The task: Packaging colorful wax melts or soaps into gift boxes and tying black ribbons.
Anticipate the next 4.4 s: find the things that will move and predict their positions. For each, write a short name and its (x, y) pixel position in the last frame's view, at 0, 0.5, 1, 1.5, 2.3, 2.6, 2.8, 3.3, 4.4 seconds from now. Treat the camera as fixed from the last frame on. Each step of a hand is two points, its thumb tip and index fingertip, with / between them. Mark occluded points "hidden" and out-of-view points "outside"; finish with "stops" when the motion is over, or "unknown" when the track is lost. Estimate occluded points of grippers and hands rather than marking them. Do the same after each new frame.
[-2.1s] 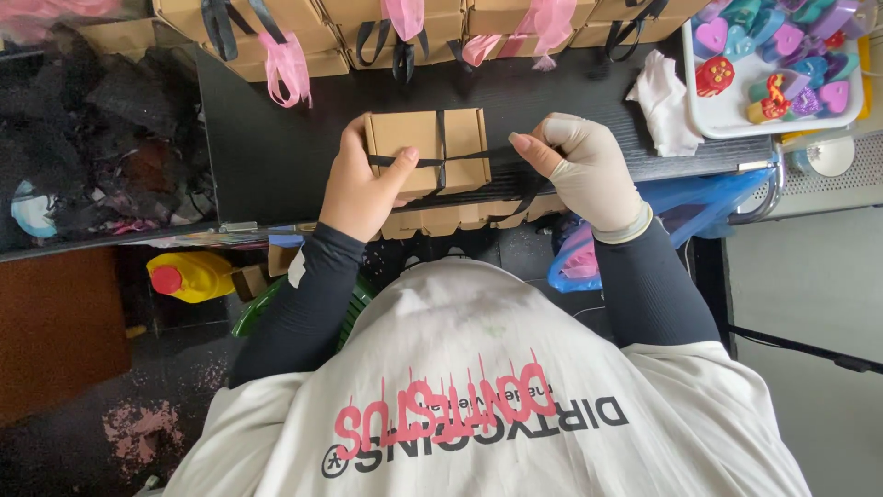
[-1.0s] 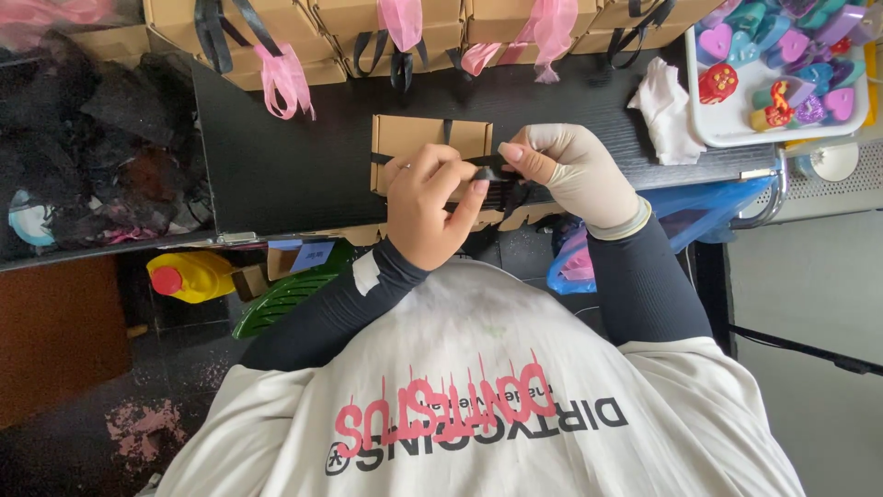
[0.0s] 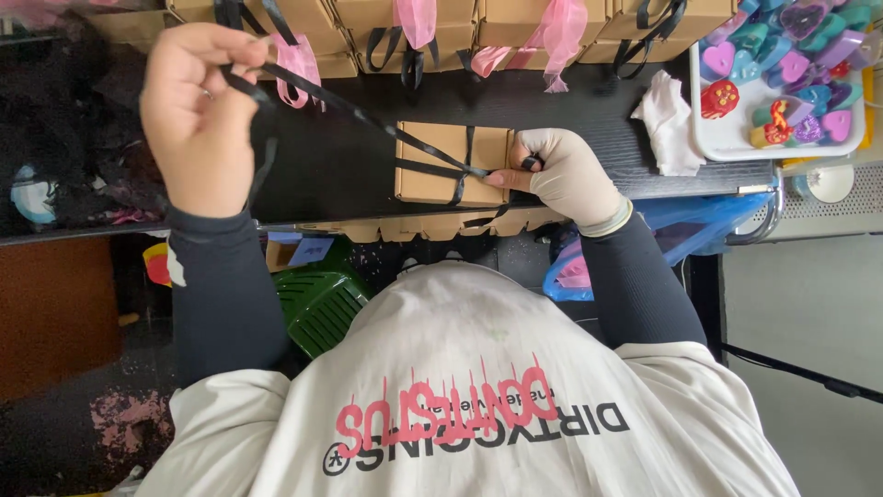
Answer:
small brown cardboard gift box: (454, 164) (467, 163) (466, 166) (468, 160) stops
black satin ribbon: (435, 155) (447, 161) (477, 174) (487, 165) (485, 163) (486, 165) (487, 167) (488, 164) (472, 171)
left hand: (244, 81)/(241, 47) (328, 97)/(307, 85) (483, 192)/(464, 170) (476, 176)/(474, 164) (478, 169)/(473, 137) (476, 164)/(465, 134) (476, 165)/(465, 133) (478, 161)/(466, 135) (459, 223)/(488, 124)
right hand: (490, 183)/(530, 178) (505, 181)/(541, 179) (504, 187)/(539, 188) (562, 133)/(619, 148) (476, 206)/(488, 174) (483, 192)/(492, 183) (493, 193)/(494, 191) (480, 193)/(508, 194) (495, 220)/(513, 177)

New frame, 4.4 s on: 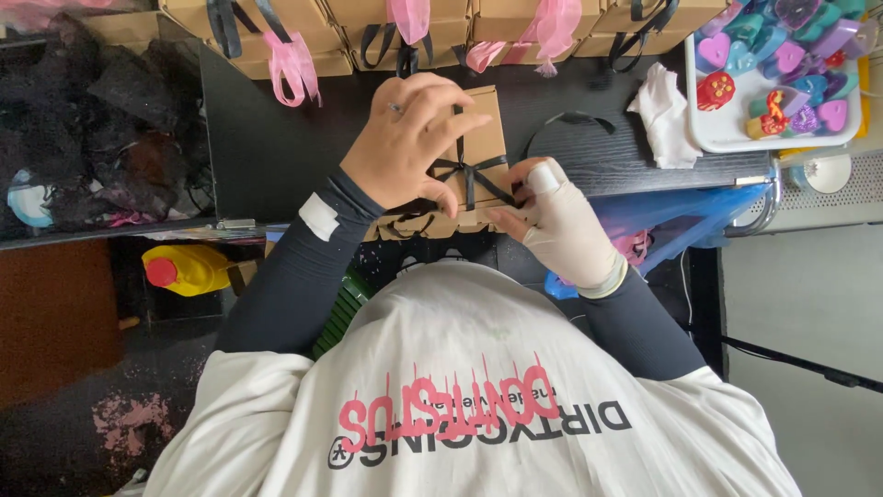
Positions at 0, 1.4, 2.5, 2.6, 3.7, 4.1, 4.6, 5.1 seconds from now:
left hand: (456, 222)/(483, 122) (408, 218)/(401, 207) (412, 248)/(418, 244) (414, 251)/(420, 244) (462, 181)/(428, 165) (467, 183)/(455, 149) (478, 191)/(441, 98) (459, 179)/(484, 165)
right hand: (491, 218)/(509, 175) (497, 167)/(524, 159) (498, 171)/(474, 173) (499, 170)/(476, 176) (501, 166)/(514, 153) (529, 170)/(533, 193) (464, 200)/(474, 198) (489, 242)/(508, 244)

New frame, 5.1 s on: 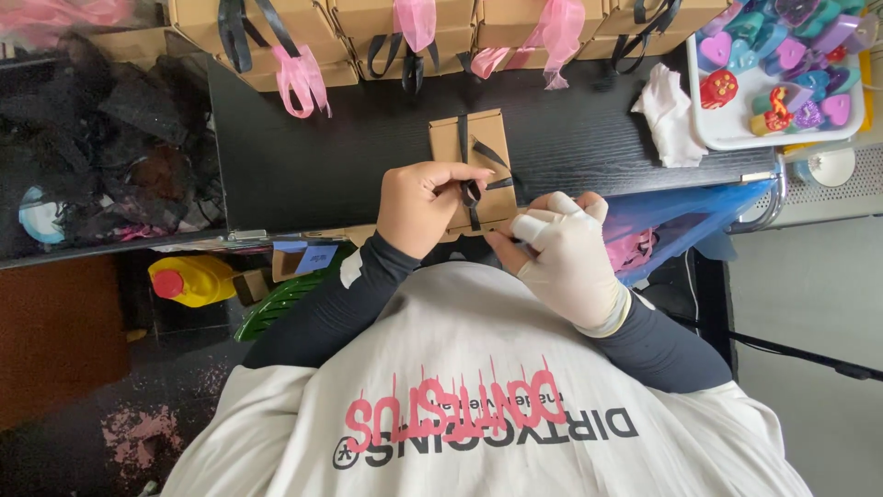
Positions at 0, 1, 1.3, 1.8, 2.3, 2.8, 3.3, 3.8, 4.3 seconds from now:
small brown cardboard gift box: (472, 171) (486, 189) (486, 189) (486, 184) (483, 186) (488, 180) (485, 190) (479, 177) (486, 169)
black satin ribbon: (473, 188) (483, 204) (492, 205) (487, 199) (477, 200) (478, 196) (476, 209) (471, 196) (492, 190)
left hand: (461, 183)/(485, 169) (478, 197)/(492, 183) (487, 200)/(481, 166) (487, 205)/(482, 171) (430, 207)/(409, 176) (406, 200)/(375, 185) (404, 196)/(377, 189) (402, 194)/(377, 190) (455, 223)/(455, 222)
right hand: (492, 245)/(510, 247) (504, 213)/(531, 173) (594, 185)/(589, 164) (493, 210)/(515, 196) (538, 192)/(560, 187) (570, 184)/(572, 188) (570, 206)/(577, 218) (559, 179)/(579, 185) (465, 255)/(529, 161)

